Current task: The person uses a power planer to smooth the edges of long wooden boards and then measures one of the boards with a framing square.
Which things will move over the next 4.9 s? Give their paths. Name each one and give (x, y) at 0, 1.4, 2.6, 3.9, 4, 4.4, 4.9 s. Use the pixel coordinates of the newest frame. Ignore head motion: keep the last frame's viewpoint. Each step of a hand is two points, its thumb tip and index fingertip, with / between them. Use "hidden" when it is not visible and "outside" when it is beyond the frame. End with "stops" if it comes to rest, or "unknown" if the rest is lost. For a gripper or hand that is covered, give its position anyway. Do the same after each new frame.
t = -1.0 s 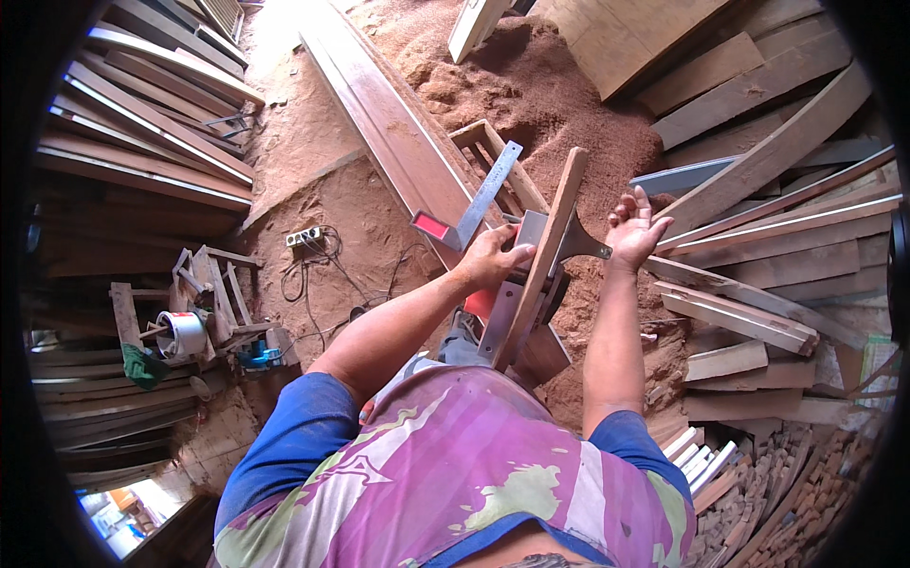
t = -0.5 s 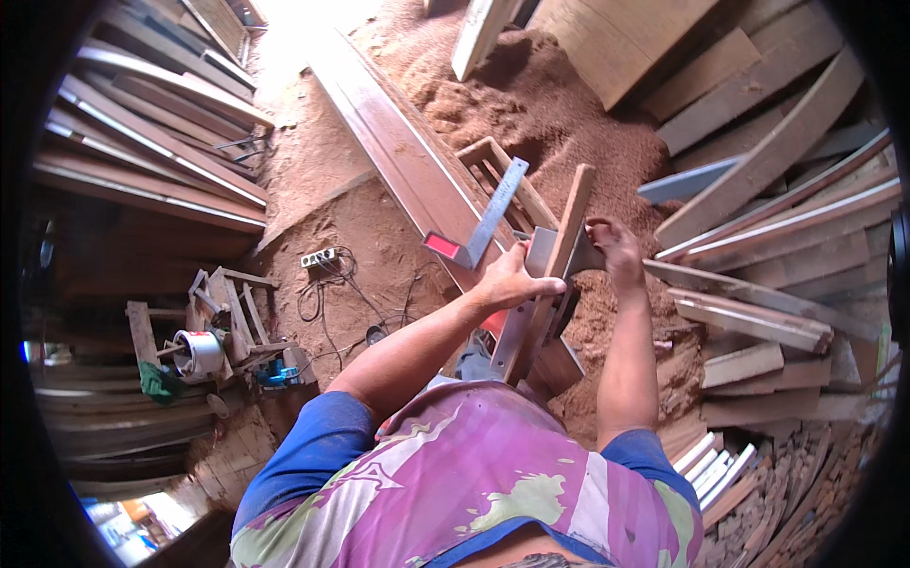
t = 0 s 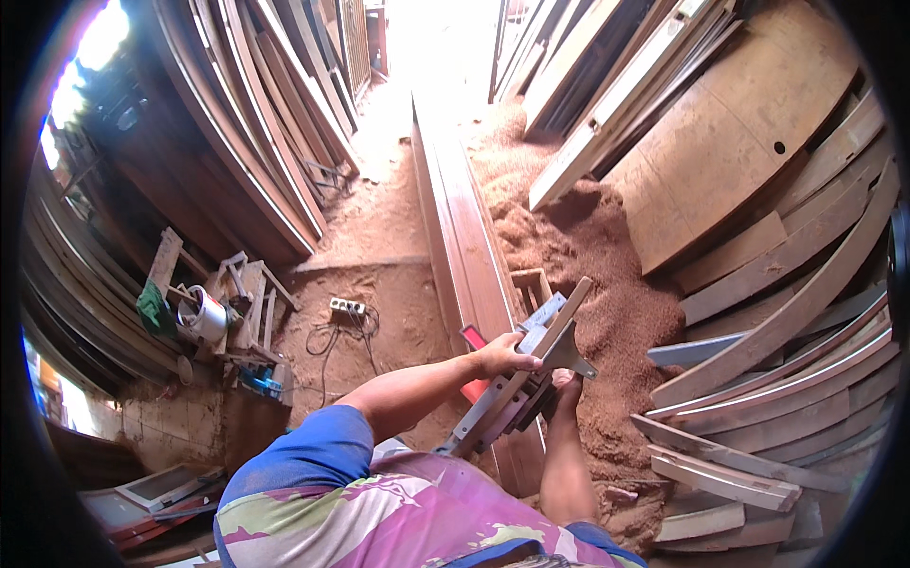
red power planer with wooden fence: (522, 376) (282, 447) (298, 439) (289, 435) (290, 436) (286, 427) (281, 429)
left hand: (540, 361)/(539, 344) (259, 477)/(303, 412) (264, 459)/(315, 399) (252, 454)/(310, 390) (250, 452)/(312, 390) (246, 445)/(306, 382) (236, 446)/(307, 379)
right hand: (581, 357)/(549, 348) (325, 436)/(302, 391) (331, 423)/(316, 373) (317, 414)/(315, 397) (317, 415)/(314, 400) (309, 410)/(307, 397) (299, 415)/(295, 401)

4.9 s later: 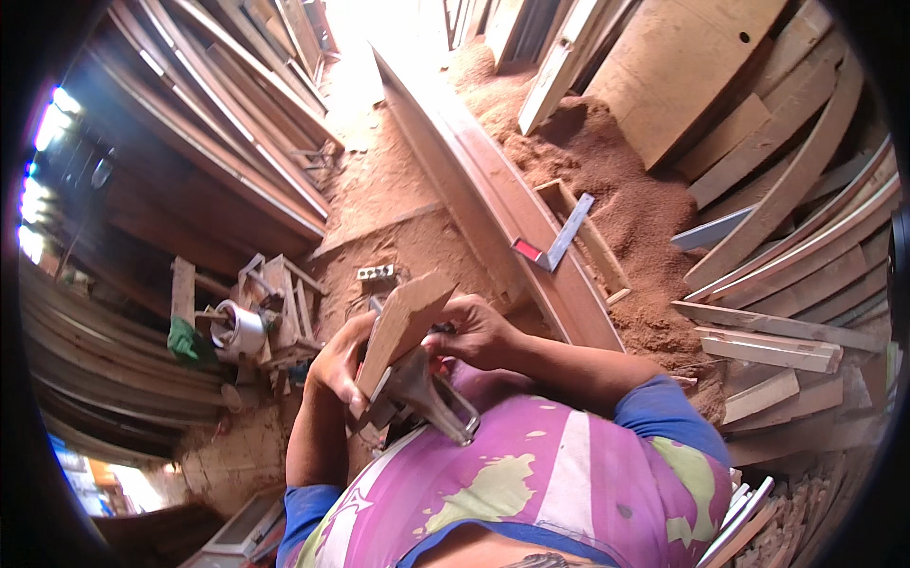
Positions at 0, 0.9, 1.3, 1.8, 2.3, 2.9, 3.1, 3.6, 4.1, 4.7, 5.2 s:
red power planer with wooden fence: (401, 372) (440, 330) (457, 303) (481, 299) (493, 294) (491, 304) (471, 319) (428, 340) (425, 260) (578, 275) (582, 276)
metal framing square with red handle: (562, 241) (570, 235) (565, 235) (625, 267) (616, 275) (620, 269) (620, 269) (620, 269) hidden hidden hidden
left hand: (359, 411)/(407, 314) (407, 361)/(431, 291) (440, 331)/(454, 279) (466, 321)/(476, 283) (486, 298)/(475, 274) (470, 319)/(476, 268) (446, 339)/(462, 275) (391, 375)/(413, 297) (347, 244)/(380, 191) (380, 411)/(371, 408) (288, 378)/(293, 385)
right hand: (421, 344)/(408, 336) (511, 254)/(531, 237) (535, 273)/(536, 262) (615, 302)/(611, 290) (616, 305)/(610, 301) (508, 275)/(482, 257) (490, 277)/(462, 276) (451, 275)/(429, 278) (523, 210)/(462, 215) (592, 229)/(591, 239) (577, 260)/(588, 261)

